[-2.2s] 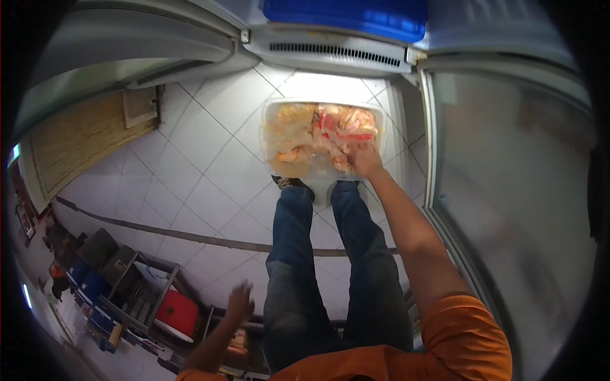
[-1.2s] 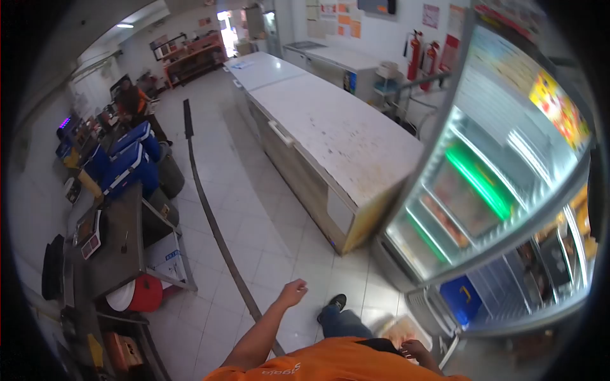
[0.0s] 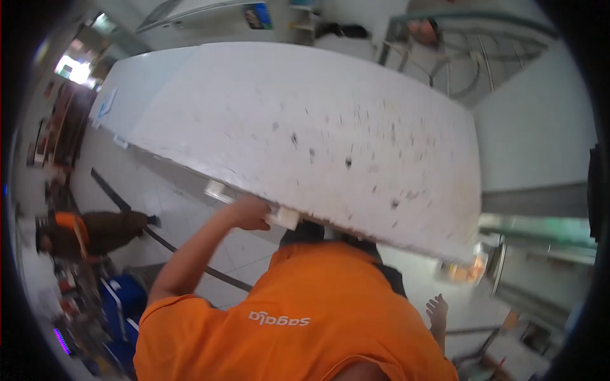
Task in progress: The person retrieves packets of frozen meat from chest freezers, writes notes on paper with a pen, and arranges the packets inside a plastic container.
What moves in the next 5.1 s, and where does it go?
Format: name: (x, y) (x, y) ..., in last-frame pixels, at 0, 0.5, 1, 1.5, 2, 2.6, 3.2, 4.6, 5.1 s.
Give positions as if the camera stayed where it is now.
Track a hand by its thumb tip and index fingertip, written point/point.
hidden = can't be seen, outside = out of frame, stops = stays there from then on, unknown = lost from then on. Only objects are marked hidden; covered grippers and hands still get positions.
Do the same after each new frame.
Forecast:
white chest freezer lid: (315, 138) (326, 99) (335, 69) (342, 46) stops
large plastic-wrapped block of pale food: hidden (372, 146) (372, 146) (370, 153) (371, 156) (346, 156) (324, 144) (287, 144) (304, 128)
loose clear plastic bag of meat portions: hidden (408, 158) (408, 158) (408, 158) (408, 158) (408, 158) (408, 158) (408, 158) (371, 139)

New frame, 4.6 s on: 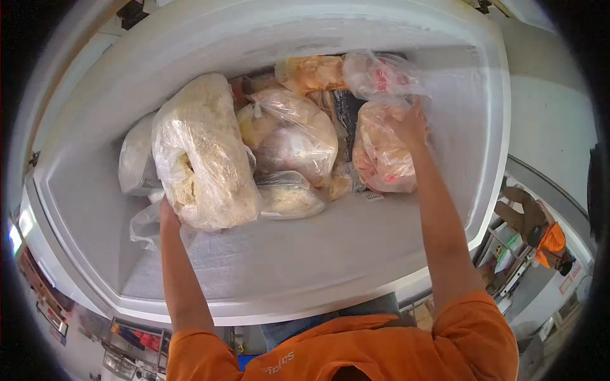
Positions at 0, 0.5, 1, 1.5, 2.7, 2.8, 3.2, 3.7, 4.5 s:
loose clear plastic bag of meat portions: (383, 76) (339, 98) (328, 88) (404, 67) (417, 82) (406, 77) (406, 77) (406, 77) hidden
flat packet of orange marinated meat: (311, 73) (311, 73) (311, 73) (311, 73) (311, 73) (311, 73) (326, 79) (337, 62) outside
left hand: (170, 188)/(179, 183) (221, 232)/(214, 225) (312, 301)/(300, 295) (312, 296)/(294, 290) (312, 296)/(299, 292) (310, 295)/(297, 292) (306, 294)/(293, 293) (303, 294)/(291, 293) (286, 328)/(277, 313)
right hand: (386, 113)/(415, 97) (357, 162)/(364, 153) (396, 83)/(394, 79) (449, 64)/(458, 65) (473, 100)/(475, 90) (449, 104)/(455, 89) (313, 85)/(304, 77) (326, 80)/(325, 65) (455, 369)/(462, 334)

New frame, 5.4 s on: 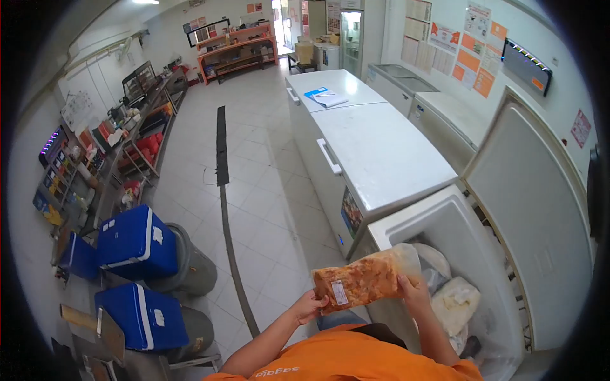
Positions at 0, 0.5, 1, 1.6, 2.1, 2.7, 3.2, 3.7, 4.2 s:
flat packet of orange marinated meat: (365, 279) (264, 198) (261, 133) (283, 99) (300, 94) stops
left hand: (327, 296)/(333, 292) (279, 209)/(261, 192) (260, 133)/(262, 134) (280, 98)/(282, 100) (299, 94)/(300, 95) stops
right hand: (399, 274)/(392, 278) (278, 194)/(277, 193) (269, 132)/(270, 132) (331, 91)/(331, 91) (326, 88)/(328, 87) (319, 96)/(320, 97) stops

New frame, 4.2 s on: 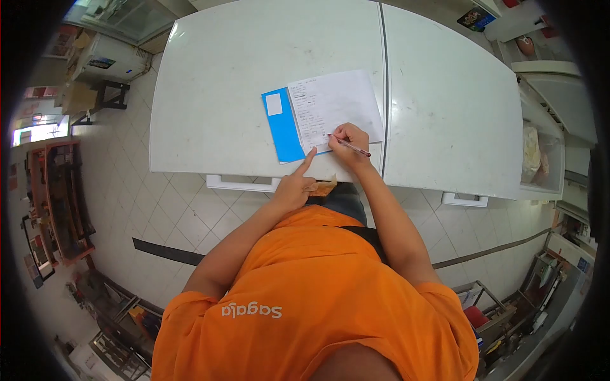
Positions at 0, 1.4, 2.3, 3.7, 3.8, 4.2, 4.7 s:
flat packet of orange marinated meat: (323, 188) (489, 256) hidden (554, 226) (555, 223) (556, 214) (553, 203)
left hand: (312, 187)/(312, 188) (496, 260)/(502, 249) (555, 225)/(554, 222) (564, 209)/(563, 207) (560, 209)/(559, 205) (547, 204)/(545, 199) (548, 194)/(547, 192)
right hand: (334, 136)/(339, 137) (490, 271)/(487, 269) (506, 276)/(501, 277) (557, 228)/(555, 229) (558, 226)/(556, 227) (560, 216)/(558, 217) (555, 205)/(553, 205)

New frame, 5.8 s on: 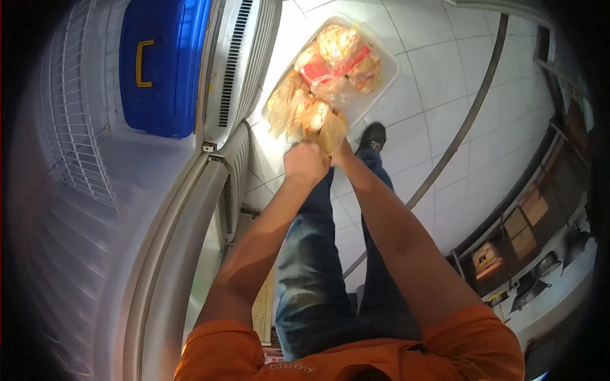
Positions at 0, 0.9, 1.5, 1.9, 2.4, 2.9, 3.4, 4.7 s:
flat packet of orange marinated meat: (329, 129) (337, 118) (337, 118) (337, 118) hidden hidden hidden hidden
yellowish plastic packet of meat: (319, 124) (313, 111) (313, 123) (313, 123) hidden hidden hidden hidden
left hand: (328, 161)/(313, 151) (329, 124)/(330, 121) (306, 337)/(292, 332) (367, 327)/(362, 322) (332, 344)/(330, 340) (322, 344)/(322, 341) (308, 346)/(308, 343) (279, 342)/(280, 341)
right hand: (317, 139)/(322, 126) (392, 179)/(394, 171) unknown

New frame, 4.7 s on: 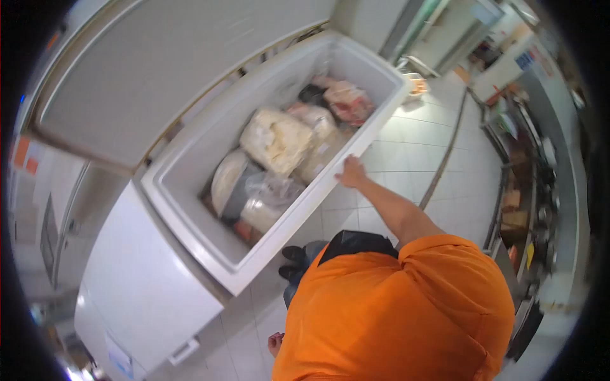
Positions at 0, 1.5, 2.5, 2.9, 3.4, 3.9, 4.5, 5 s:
loose clear plastic bag of meat portions: (324, 83) (324, 83) (321, 83) (314, 93) (315, 89) (328, 96) (337, 90) (353, 99)
small meat packet with red trim: hidden hidden hidden hidden hidden (334, 78) (343, 78) (353, 84)
left hand: (277, 333)/(278, 333) (372, 108)/(355, 116) (325, 77)/(316, 72) (330, 82)/(323, 79) (332, 92)/(321, 95) (307, 93)/(305, 96) (341, 74)/(331, 76) (342, 91)/(341, 93)
right hand: (336, 175)/(348, 158) (374, 72)/(373, 72) (327, 80)/(326, 81) (320, 85)/(316, 84) (318, 84)/(313, 81) (338, 81)/(329, 76) (352, 85)/(342, 78) (358, 88)/(345, 84)

